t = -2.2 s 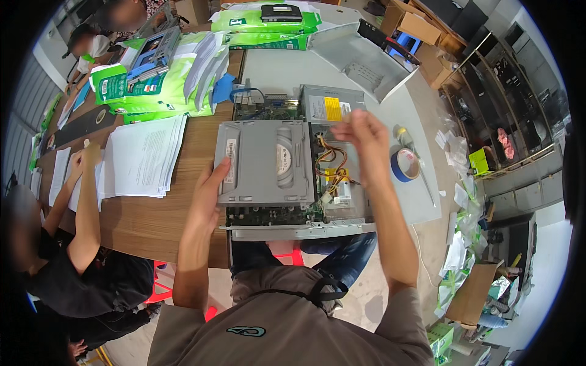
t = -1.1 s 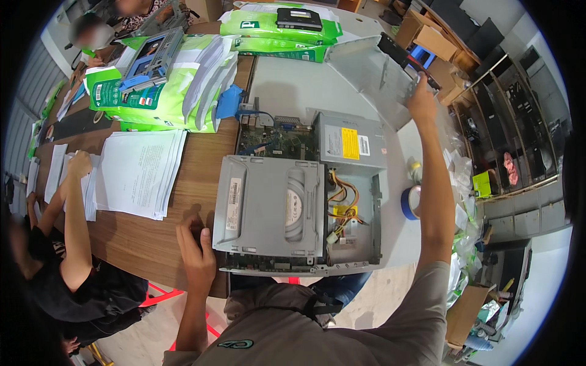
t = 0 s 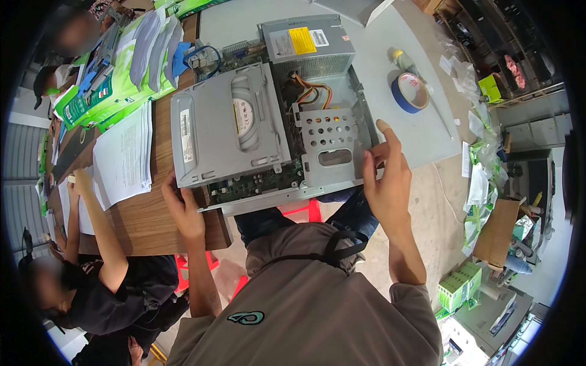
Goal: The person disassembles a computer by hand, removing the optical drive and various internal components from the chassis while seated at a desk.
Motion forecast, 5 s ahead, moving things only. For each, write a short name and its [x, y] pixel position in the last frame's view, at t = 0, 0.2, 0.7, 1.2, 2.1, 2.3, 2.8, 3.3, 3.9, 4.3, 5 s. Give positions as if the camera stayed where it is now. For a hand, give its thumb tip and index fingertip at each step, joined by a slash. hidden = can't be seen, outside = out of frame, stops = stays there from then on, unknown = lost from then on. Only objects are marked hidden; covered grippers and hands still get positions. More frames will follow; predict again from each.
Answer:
perforated metal drive bracket: [334, 145] [335, 145] [352, 169] [345, 164] [338, 221] [334, 218] [164, 128] [226, 25] [235, 48] outside [268, 16]
left hand: [183, 184]/[176, 173] [182, 184]/[175, 173] [181, 185]/[175, 173] [171, 188]/[170, 179] [288, 244]/[276, 197] [276, 238]/[269, 196] [101, 195]/[91, 170] [181, 27]/[183, 19] [195, 40]/[203, 30] outside [246, 16]/[249, 7]
right hand: [369, 156]/[381, 125] [370, 158]/[385, 128] [388, 150]/[407, 126] [374, 138]/[385, 112] [366, 192]/[367, 164] [374, 189]/[372, 162] [357, 167]/[348, 133] [415, 137]/[412, 128] [419, 132]/[420, 124] [422, 136]/[420, 130] [424, 135]/[424, 128]

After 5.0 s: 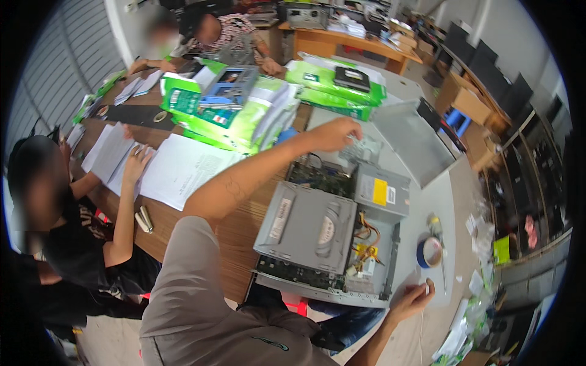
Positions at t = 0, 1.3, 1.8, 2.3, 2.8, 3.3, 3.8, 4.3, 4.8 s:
left hand: [351, 144]/[357, 139] [265, 200]/[266, 194] [276, 209]/[278, 204] [273, 209]/[277, 211] [257, 193]/[261, 196] [266, 196]/[267, 189] [270, 194]/[270, 187] [253, 185]/[272, 189] [287, 209]/[288, 202]
right hand: [425, 285]/[428, 280] [416, 297]/[419, 294] [406, 331]/[414, 316] [427, 298]/[433, 293] [399, 271]/[408, 260] [397, 262]/[410, 247] [395, 264]/[410, 249] stops

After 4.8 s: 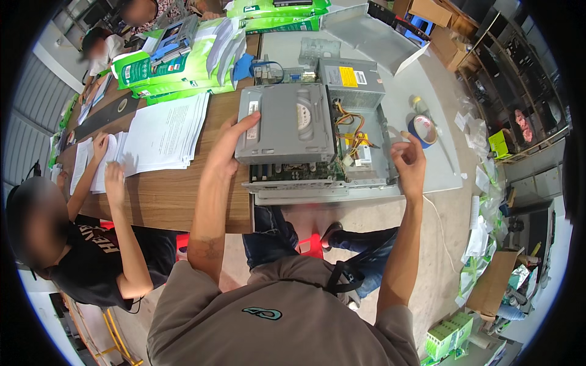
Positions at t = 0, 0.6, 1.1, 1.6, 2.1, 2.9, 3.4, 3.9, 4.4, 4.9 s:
optical drive in gray metal cage: [285, 122] [275, 109] [355, 149] [380, 152] [370, 146] [382, 144] [381, 147] [370, 151] [369, 153] [363, 154]
left hand: [257, 114]/[259, 114] [236, 108]/[231, 85] [340, 110]/[346, 87] [387, 114]/[383, 110] [383, 112]/[375, 110] [394, 101]/[378, 102] [395, 107]/[382, 111] [382, 112]/[366, 116] [379, 115]/[370, 112] [375, 118]/[370, 108]
right hand: [393, 151]/[402, 135] [392, 152]/[400, 134] [448, 178]/[449, 156] [395, 203]/[440, 168] [380, 187]/[423, 159] [396, 180]/[439, 156] [391, 186]/[436, 162] [381, 186]/[423, 160] [376, 187]/[414, 165] [383, 191]/[417, 167]

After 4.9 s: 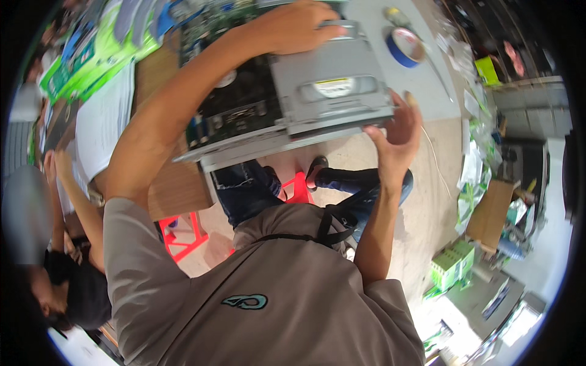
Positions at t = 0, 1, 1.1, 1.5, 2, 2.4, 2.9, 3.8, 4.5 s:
optical drive in gray metal cage: [331, 81] [358, 85] [360, 82] [352, 78] [342, 81] [340, 77] [348, 77] [355, 71] [359, 59]
left hand: [342, 33]/[333, 23] [351, 24]/[328, 25] [351, 26]/[331, 27] [348, 37]/[329, 30] [349, 45]/[328, 35] [355, 28]/[330, 40] [366, 26]/[336, 36] [366, 13]/[328, 31] outside/[324, 23]
right hand: [365, 127]/[407, 94] [379, 124]/[398, 103] [382, 125]/[392, 106] [378, 127]/[379, 114] [370, 137]/[373, 125] [368, 138]/[371, 127] [369, 143]/[369, 134] [373, 134]/[373, 126] [384, 124]/[393, 104]

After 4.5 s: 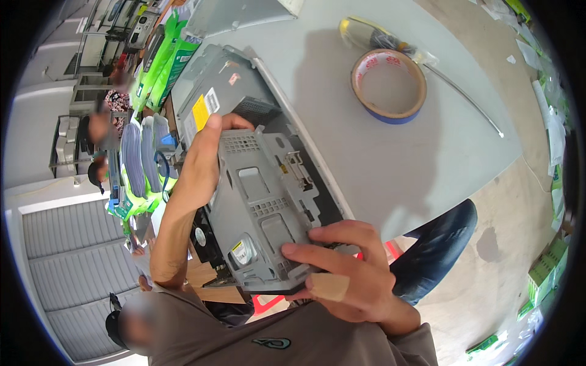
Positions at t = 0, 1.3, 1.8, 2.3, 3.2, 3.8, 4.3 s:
optical drive in gray metal cage: [264, 210] [276, 203] [262, 208] [266, 217] [303, 220] [282, 220] [286, 199]
left hand: [213, 109]/[249, 137] [260, 115]/[273, 149] [274, 120]/[286, 144] [272, 127]/[280, 147] [305, 237]/[283, 195] [211, 278]/[198, 250] [257, 262]/[243, 263]
right hand: [303, 292]/[307, 271] [328, 299]/[346, 292] [340, 297]/[350, 289] [340, 288]/[351, 268] [352, 232]/[380, 179] [341, 256]/[384, 180] [299, 273]/[353, 188]

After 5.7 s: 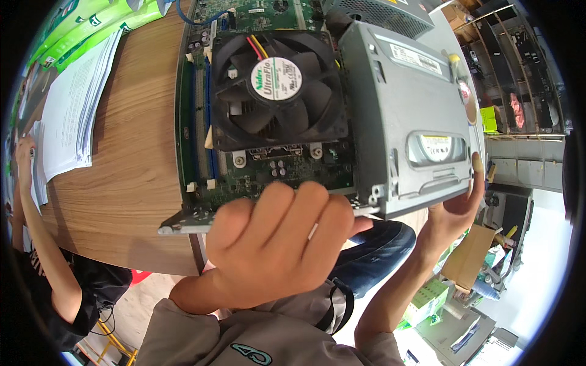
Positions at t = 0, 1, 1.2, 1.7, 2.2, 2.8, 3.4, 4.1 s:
optical drive in gray metal cage: [412, 124] [417, 109] [415, 114] [411, 112] [415, 122] [409, 154] [397, 162] [405, 152]
left hand: [353, 215]/[326, 213] [383, 207]/[324, 216] [381, 213]/[323, 218] [360, 207]/[322, 204] [341, 196]/[308, 198] [309, 189]/[278, 184] [336, 196]/[318, 196] [342, 185]/[330, 186]
right hand: [427, 182]/[475, 156] [447, 188]/[483, 155] [438, 190]/[476, 157] [429, 188]/[471, 156] [432, 182]/[472, 150] [385, 201]/[430, 159] [382, 195]/[422, 154] [380, 190]/[420, 149]

